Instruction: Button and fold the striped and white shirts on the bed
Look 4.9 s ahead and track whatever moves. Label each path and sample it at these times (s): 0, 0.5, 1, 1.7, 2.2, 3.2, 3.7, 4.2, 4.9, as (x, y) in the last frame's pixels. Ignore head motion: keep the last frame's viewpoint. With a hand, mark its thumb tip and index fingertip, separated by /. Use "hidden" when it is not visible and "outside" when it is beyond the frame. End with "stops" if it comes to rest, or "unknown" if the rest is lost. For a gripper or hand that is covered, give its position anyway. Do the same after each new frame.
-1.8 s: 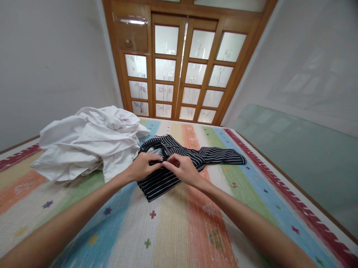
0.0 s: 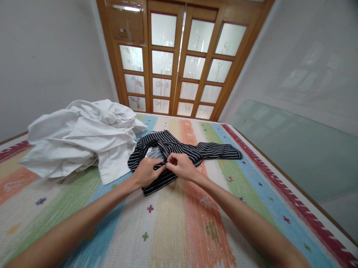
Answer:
left hand: (166, 166)/(165, 170) (163, 159)/(168, 160) (166, 163)/(167, 160) (165, 163)/(165, 165) (164, 161)/(162, 165) (164, 158)/(164, 163) (167, 158)/(163, 159) (156, 144)/(155, 143) (169, 156)/(166, 162)
right hand: (167, 165)/(168, 167) (168, 158)/(170, 163) (169, 159)/(170, 163) (166, 161)/(167, 163) (166, 160)/(167, 162) (165, 157)/(164, 158) (170, 153)/(171, 154) (189, 131)/(192, 133) (180, 131)/(182, 133)

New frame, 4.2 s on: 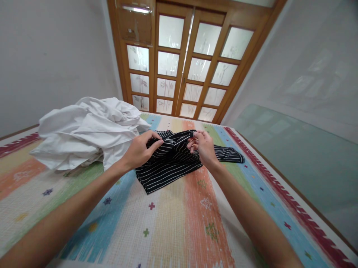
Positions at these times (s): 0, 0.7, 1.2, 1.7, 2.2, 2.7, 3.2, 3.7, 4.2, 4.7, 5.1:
black shirt with white stripes: (175, 156) (176, 159) (175, 163) (175, 163) (175, 163) (175, 163) (177, 157) (171, 163) (172, 165) (171, 166) (174, 159)
left hand: (161, 142)/(160, 142) (173, 155)/(170, 161) (177, 156)/(181, 155) (178, 159)/(181, 160) (176, 159)/(179, 161) (177, 165)/(178, 166) (168, 138)/(165, 140) (166, 140)/(162, 142) (172, 156)/(173, 154) (170, 153)/(174, 155) (157, 139)/(160, 139)
right hand: (194, 132)/(196, 134) (185, 131)/(186, 133) (176, 148)/(180, 158) (180, 154)/(183, 159) (179, 158)/(180, 161) (178, 160)/(179, 164) (205, 126)/(205, 131) (174, 148)/(174, 156) (175, 150)/(175, 156) (175, 155)/(176, 160) (203, 133)/(204, 138)

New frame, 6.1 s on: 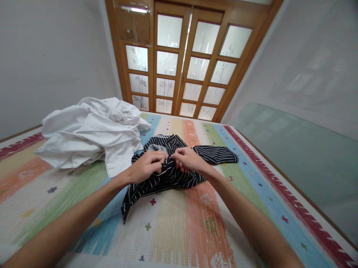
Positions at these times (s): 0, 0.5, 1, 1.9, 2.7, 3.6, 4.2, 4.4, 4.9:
black shirt with white stripes: (170, 168) (171, 171) (170, 170) (166, 165) (169, 159) (167, 180) stops
left hand: (162, 167)/(156, 168) (173, 163)/(169, 164) unknown
right hand: (171, 158)/(175, 162) (172, 158)/(174, 162) (173, 158)/(176, 161) (172, 143)/(174, 157) (193, 125)/(191, 133) (173, 150)/(176, 155) (173, 152)/(176, 156) (174, 152)/(176, 155) (173, 157)/(176, 159)

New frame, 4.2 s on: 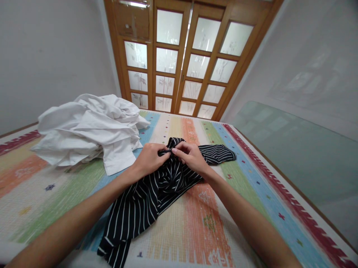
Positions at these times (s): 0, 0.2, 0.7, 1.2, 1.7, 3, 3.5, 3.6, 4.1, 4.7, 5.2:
black shirt with white stripes: (166, 179) (165, 179) (165, 179) (165, 179) (162, 174) (164, 180) (163, 180) (163, 178) (164, 162) (163, 167) (164, 169)
left hand: (169, 152)/(170, 157) (169, 153)/(174, 156) (169, 156)/(173, 162) (171, 156)/(173, 160) (163, 139)/(163, 144) (174, 160)/(174, 165) (174, 163)/(177, 166) (171, 157)/(175, 159) (160, 132)/(159, 136) (161, 150)/(160, 153) (174, 156)/(174, 158)
right hand: (172, 150)/(175, 154) (173, 150)/(175, 153) (172, 155)/(175, 157) (176, 148)/(177, 151) (173, 144)/(178, 155) (175, 157)/(177, 161) (176, 158)/(179, 162) (184, 152)/(186, 157) (187, 126)/(188, 136) (176, 150)/(178, 157) (175, 153)/(179, 159)

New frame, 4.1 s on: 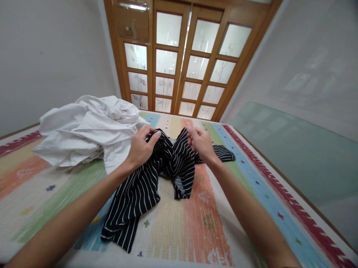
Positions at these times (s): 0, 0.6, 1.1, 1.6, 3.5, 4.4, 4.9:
black shirt with white stripes: (164, 162) (163, 167) (164, 169) (164, 170) (95, 111) (92, 119) (92, 119)
left hand: (160, 132)/(159, 136) (161, 151)/(161, 153) (173, 156)/(174, 158) (172, 159)/(174, 164) (111, 116)/(98, 107) (147, 141)/(150, 133) (166, 170)/(172, 159)
right hand: (187, 126)/(188, 136) (175, 150)/(178, 157) (175, 153)/(179, 159) (175, 156)/(180, 161) (178, 168)/(175, 166) (188, 160)/(186, 155) (179, 170)/(178, 159)

